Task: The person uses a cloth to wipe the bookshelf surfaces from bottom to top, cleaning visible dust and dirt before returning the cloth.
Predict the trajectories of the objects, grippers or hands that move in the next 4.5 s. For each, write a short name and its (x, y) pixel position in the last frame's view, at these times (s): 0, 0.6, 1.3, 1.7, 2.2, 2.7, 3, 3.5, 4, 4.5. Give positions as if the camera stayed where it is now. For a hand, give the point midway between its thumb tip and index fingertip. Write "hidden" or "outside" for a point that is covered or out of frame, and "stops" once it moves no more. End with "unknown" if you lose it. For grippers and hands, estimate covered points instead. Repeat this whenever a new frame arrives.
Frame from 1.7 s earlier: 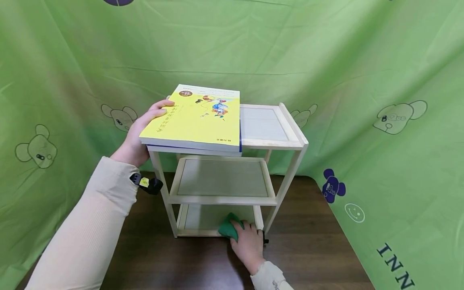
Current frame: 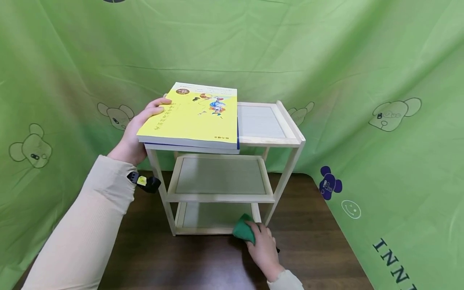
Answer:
green cloth: (244, 229) (251, 232) (277, 234) (285, 223) (282, 211) (279, 208) (278, 208) (275, 215) (272, 221) (270, 226)
right hand: (252, 234) (258, 235) (284, 234) (295, 217) (294, 200) (286, 196) (286, 198) (283, 205) (279, 210) (276, 214)

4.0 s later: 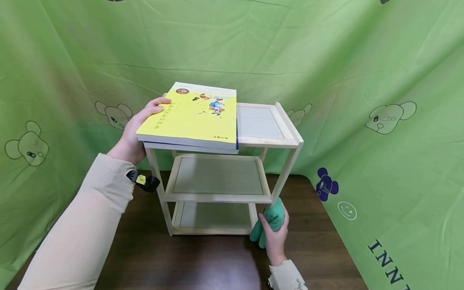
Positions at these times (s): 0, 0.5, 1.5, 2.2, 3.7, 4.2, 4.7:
green cloth: (269, 222) (267, 226) (271, 228) (276, 224) (269, 229) stops
right hand: (277, 210) (274, 214) (279, 220) (282, 212) (274, 220) stops

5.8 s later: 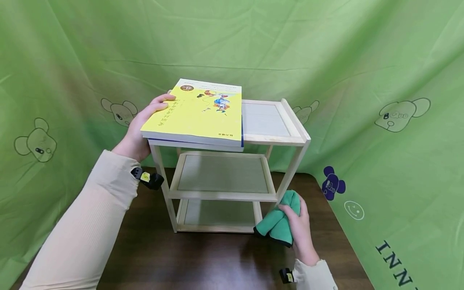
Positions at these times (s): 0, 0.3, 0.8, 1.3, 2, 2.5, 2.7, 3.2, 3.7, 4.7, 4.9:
green cloth: (280, 220) (279, 216) (275, 214) (274, 208) (276, 206) (275, 208) (274, 211) (268, 218) (266, 222) (264, 234) (265, 236)
right hand: (293, 199) (297, 194) (293, 203) (282, 199) (282, 199) (282, 201) (281, 203) (276, 212) (273, 216) (274, 229) (275, 231)

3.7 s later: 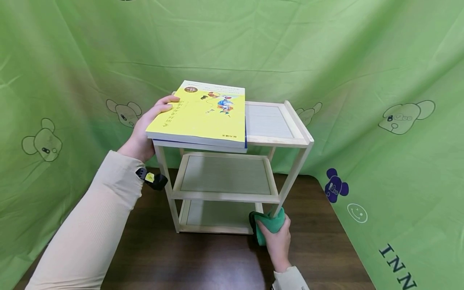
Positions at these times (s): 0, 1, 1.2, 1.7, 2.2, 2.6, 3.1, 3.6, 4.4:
green cloth: (268, 224) (267, 235) (267, 238) (257, 239) (238, 237) (229, 232) (213, 231) (195, 228) (177, 220)
right hand: (276, 218) (277, 230) (277, 232) (265, 233) (247, 228) (239, 223) (222, 222) (205, 217) (183, 204)

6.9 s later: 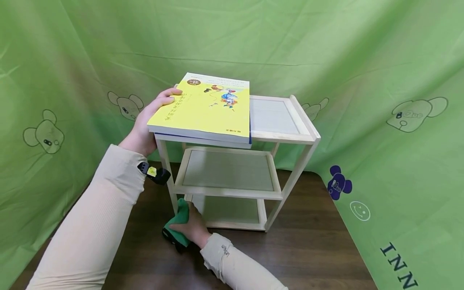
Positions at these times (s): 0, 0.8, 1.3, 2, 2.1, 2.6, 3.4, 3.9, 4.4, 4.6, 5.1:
green cloth: (178, 224) (176, 217) (176, 215) (175, 214) (175, 213) (177, 212) (176, 216) (176, 221) stops
right hand: (180, 215) (181, 203) (178, 198) (177, 196) (177, 193) (172, 197) (174, 196) (173, 205) (180, 208) (183, 208) (187, 204)

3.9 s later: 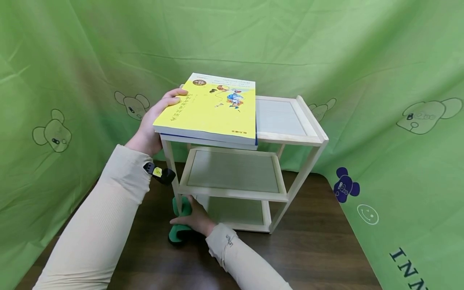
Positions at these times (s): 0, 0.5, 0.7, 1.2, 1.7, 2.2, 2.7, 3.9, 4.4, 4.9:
green cloth: (181, 221) (183, 222) (183, 223) (183, 223) (189, 225) (198, 211) (205, 183) (190, 185) (194, 185) (199, 186)
right hand: (178, 205) (185, 208) (188, 209) (191, 204) (190, 215) (200, 202) (207, 174) (187, 189) (194, 192) (200, 195)

